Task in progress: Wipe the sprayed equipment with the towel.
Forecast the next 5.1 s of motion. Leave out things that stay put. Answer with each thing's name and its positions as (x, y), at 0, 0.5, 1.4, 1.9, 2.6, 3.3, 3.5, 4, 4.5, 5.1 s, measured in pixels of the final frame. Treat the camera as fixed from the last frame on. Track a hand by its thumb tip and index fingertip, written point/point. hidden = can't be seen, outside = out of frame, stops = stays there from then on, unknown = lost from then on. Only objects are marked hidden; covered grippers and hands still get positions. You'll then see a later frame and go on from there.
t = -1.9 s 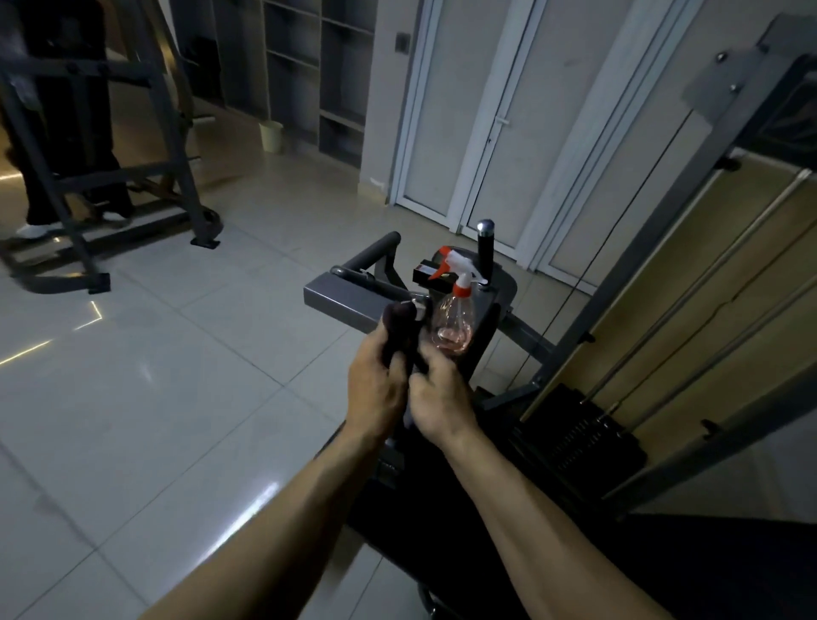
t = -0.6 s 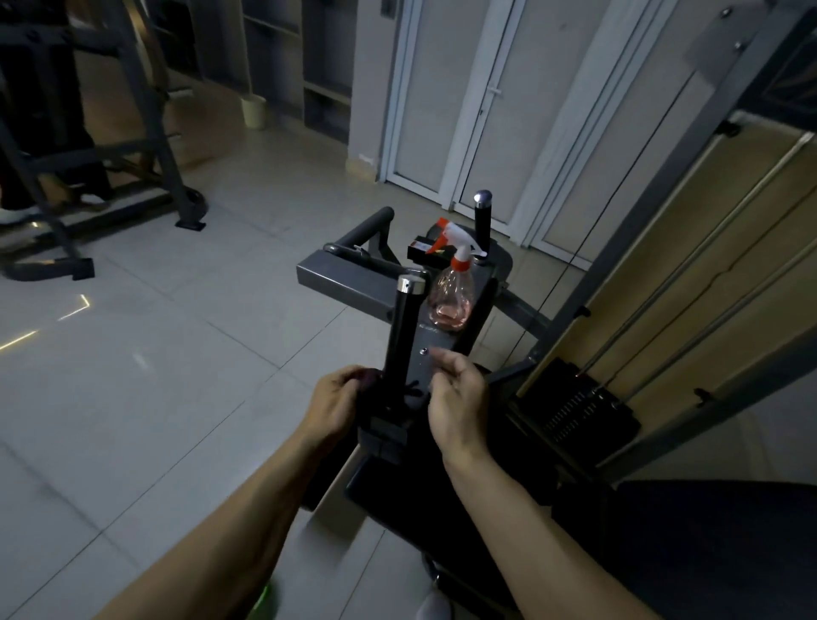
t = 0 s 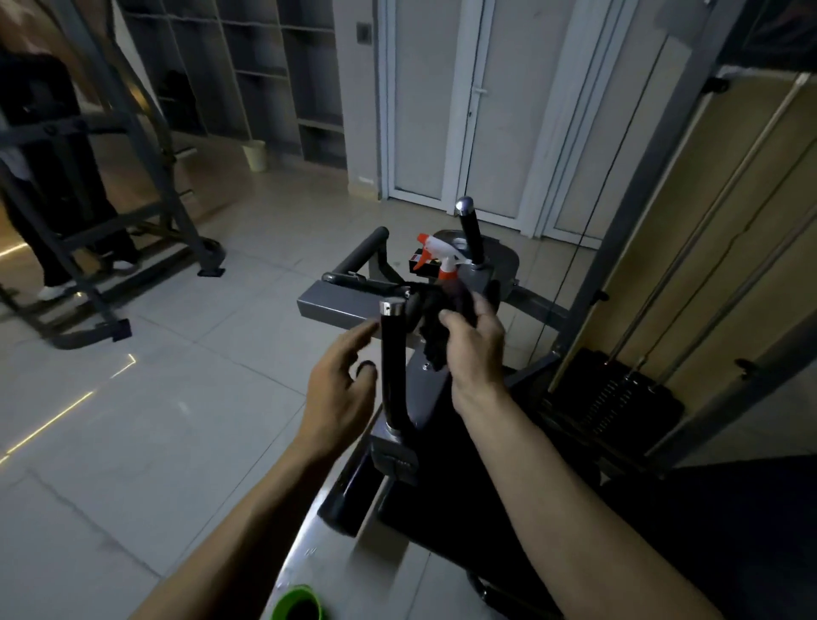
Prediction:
dark towel: (442, 322) (418, 394) (394, 361) (398, 353) (386, 304) (393, 311) (397, 361) (408, 376) (433, 370) (466, 302)
left hand: (364, 372)/(378, 316) (354, 384)/(383, 327) (393, 306)/(391, 309) (393, 307)/(389, 305) (377, 369)/(387, 372) (379, 380)/(388, 391) (348, 399)/(358, 386) (352, 422)/(365, 399) (442, 390)/(414, 344) (470, 301)/(473, 282)
right hand: (439, 313)/(443, 283) (414, 412)/(415, 389) (368, 371)/(366, 368) (366, 349)/(374, 355) (357, 293)/(371, 304) (363, 317)/(370, 288) (376, 384)/(370, 357) (391, 381)/(402, 362) (446, 355)/(450, 345) (495, 276)/(484, 296)

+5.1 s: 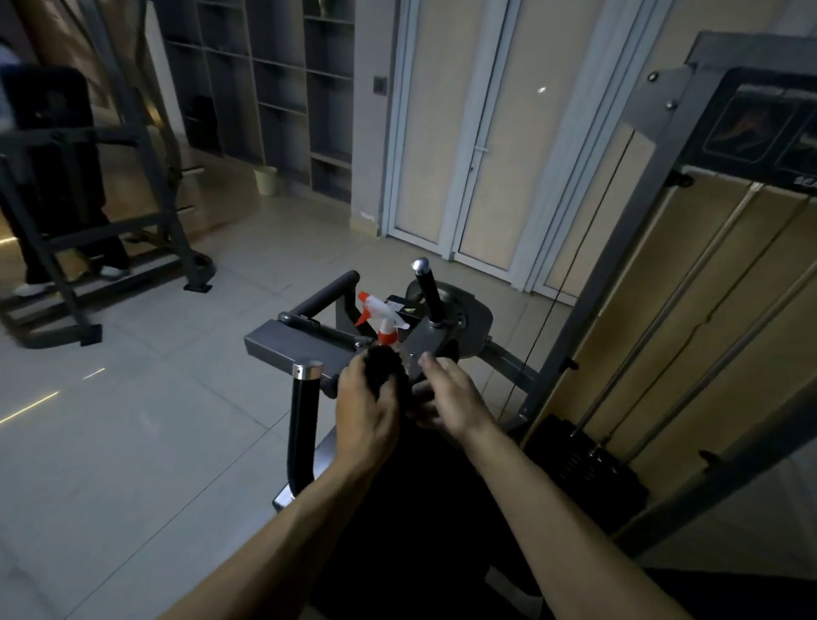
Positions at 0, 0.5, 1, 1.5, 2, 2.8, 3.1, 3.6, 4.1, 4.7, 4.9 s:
dark towel: (387, 375) (363, 342) (412, 332) (402, 334) (366, 350) (399, 305) (491, 306) (445, 266) (443, 309) (431, 297) (439, 320)
clear spray bottle with red and white trigger: (387, 340) (388, 360) (486, 386) (478, 377) (423, 348) (385, 360) stops
left hand: (392, 373)/(395, 355) (371, 342)/(366, 334) (416, 333)/(407, 322) (406, 335)/(391, 323) (370, 355)/(369, 345) (407, 311)/(394, 281) (521, 290)/(483, 270) (432, 272)/(425, 263) (431, 262)/(413, 258) stops
right hand: (421, 351)/(410, 368) (366, 340)/(374, 306) (474, 343)/(471, 344) (465, 327)/(464, 343) (423, 317)/(425, 295) (452, 301)/(449, 278) (488, 279)/(468, 275) (444, 260)/(442, 248) (442, 310)/(439, 292) (435, 319)/(438, 287) (441, 335)/(437, 312)

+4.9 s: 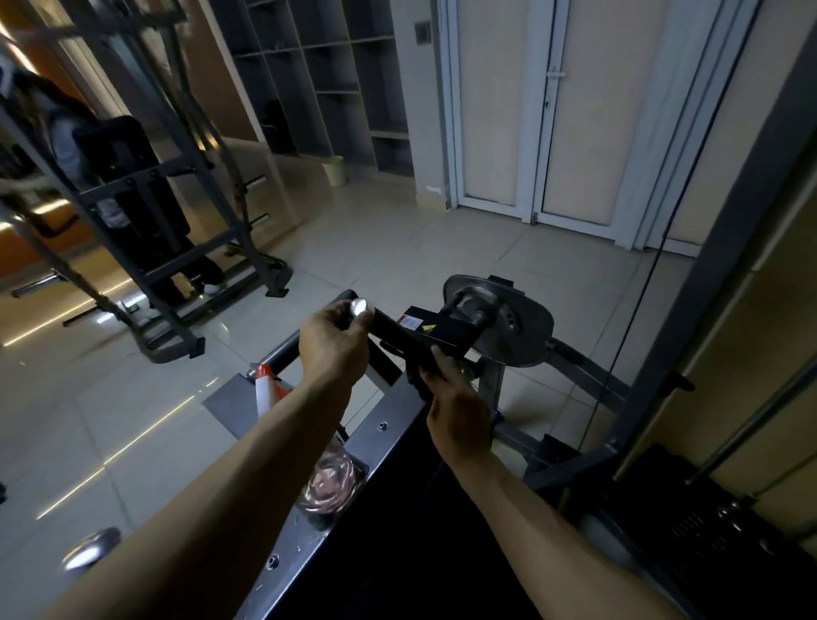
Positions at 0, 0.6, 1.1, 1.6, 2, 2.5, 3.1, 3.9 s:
dark towel: (424, 368) (330, 239) (373, 336) (369, 341) (340, 333) (370, 366) (394, 361) (340, 321)
left hand: (367, 304)/(356, 297) (338, 247)/(335, 205) (370, 355)/(380, 340) (368, 321)/(383, 316) (325, 330)/(350, 314) (340, 311)/(358, 308) (354, 315)/(366, 302) (319, 323)/(326, 321)
right hand: (430, 389)/(420, 357) (342, 239)/(333, 221) (442, 365)/(431, 358) (424, 356)/(414, 348) (397, 356)/(389, 359) (376, 352)/(368, 348) (406, 360)/(415, 357) (344, 321)/(346, 304)

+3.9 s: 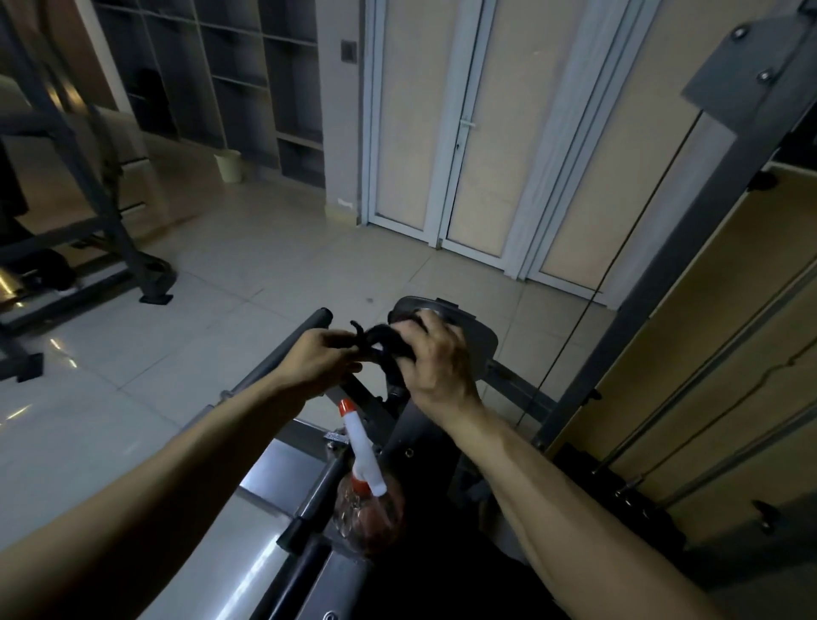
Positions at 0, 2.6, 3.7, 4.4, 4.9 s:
dark towel: (387, 348) (433, 372) (421, 367) (433, 291) (380, 320)
left hand: (358, 348)/(369, 347) (421, 339)/(423, 330) (357, 344)/(368, 344) (343, 346)/(360, 345) (337, 348)/(351, 349)
right hand: (392, 347)/(392, 330) (418, 391)/(430, 369) (436, 358)/(426, 347) (412, 279)/(432, 302) (342, 320)/(384, 335)

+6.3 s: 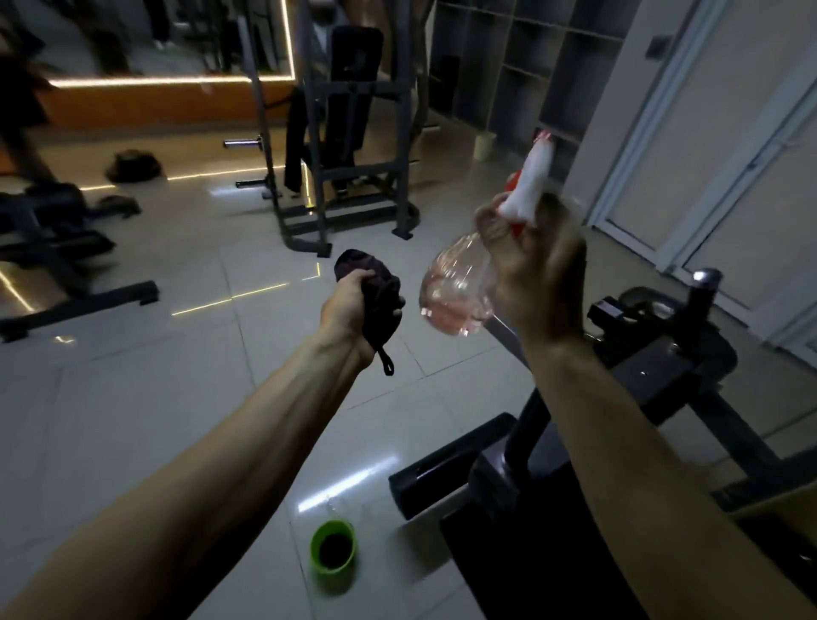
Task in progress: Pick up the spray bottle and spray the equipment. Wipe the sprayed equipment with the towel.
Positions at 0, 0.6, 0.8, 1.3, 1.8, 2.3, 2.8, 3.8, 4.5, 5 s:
dark towel: (375, 300) (326, 222) (363, 210) (517, 192) (572, 297) (582, 279) (607, 281) (501, 357) (554, 372) (553, 367)
clear spray bottle with red and white trigger: (479, 262) (373, 255) (408, 250) (551, 253) (504, 360) (466, 324) (600, 314) (634, 363) stops
left hand: (378, 274)/(392, 279) (337, 193)/(353, 216) (381, 190)/(391, 206) (541, 183)/(545, 197) (591, 296)/(585, 312) (593, 281)/(578, 285) (621, 281)/(605, 289) (550, 299)/(526, 320) (567, 362)/(604, 364) (571, 361)/(604, 366)
right hand: (485, 210)/(499, 214) (369, 195)/(379, 201) (408, 188)/(415, 205) (575, 186)/(591, 209) (556, 317)/(574, 323) (514, 292)/(507, 318) (629, 269)/(625, 268) (496, 362)/(502, 367) (570, 374)/(569, 385) (568, 374)/(565, 384)

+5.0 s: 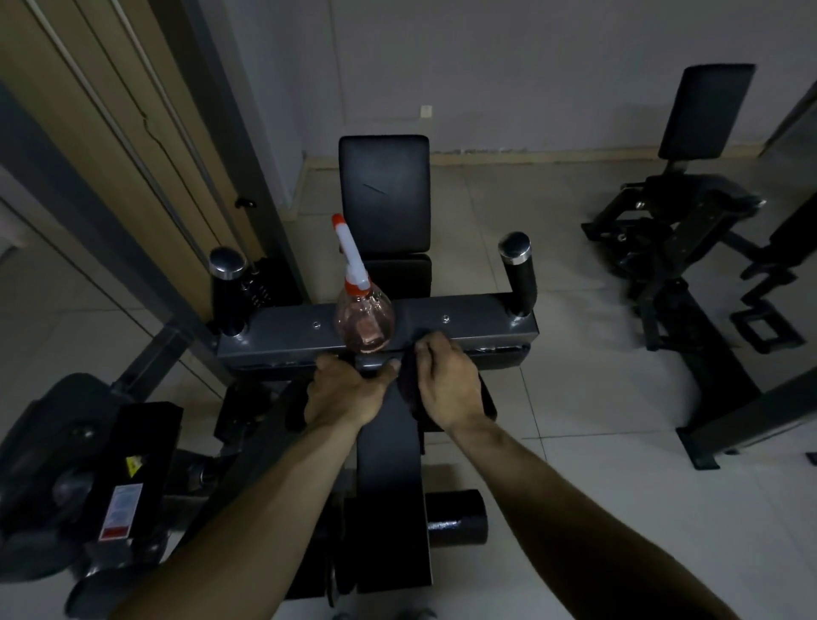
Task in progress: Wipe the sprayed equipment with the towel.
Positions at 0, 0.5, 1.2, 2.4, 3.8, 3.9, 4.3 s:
dark towel: (410, 377) (438, 418) (433, 389) (409, 373) (425, 402) (438, 405) (446, 414)
left hand: (399, 358)/(339, 362) (400, 359)/(338, 364) (399, 359)/(335, 364) (397, 359)/(336, 365) (386, 361)/(344, 366) (363, 360)/(352, 363) (361, 379)/(363, 366)
right hand: (422, 344)/(419, 350) (447, 390)/(446, 382) (431, 390)/(434, 360) (430, 335)/(424, 346) (437, 388)/(433, 368) (453, 383)/(446, 365) (454, 446)/(429, 417)

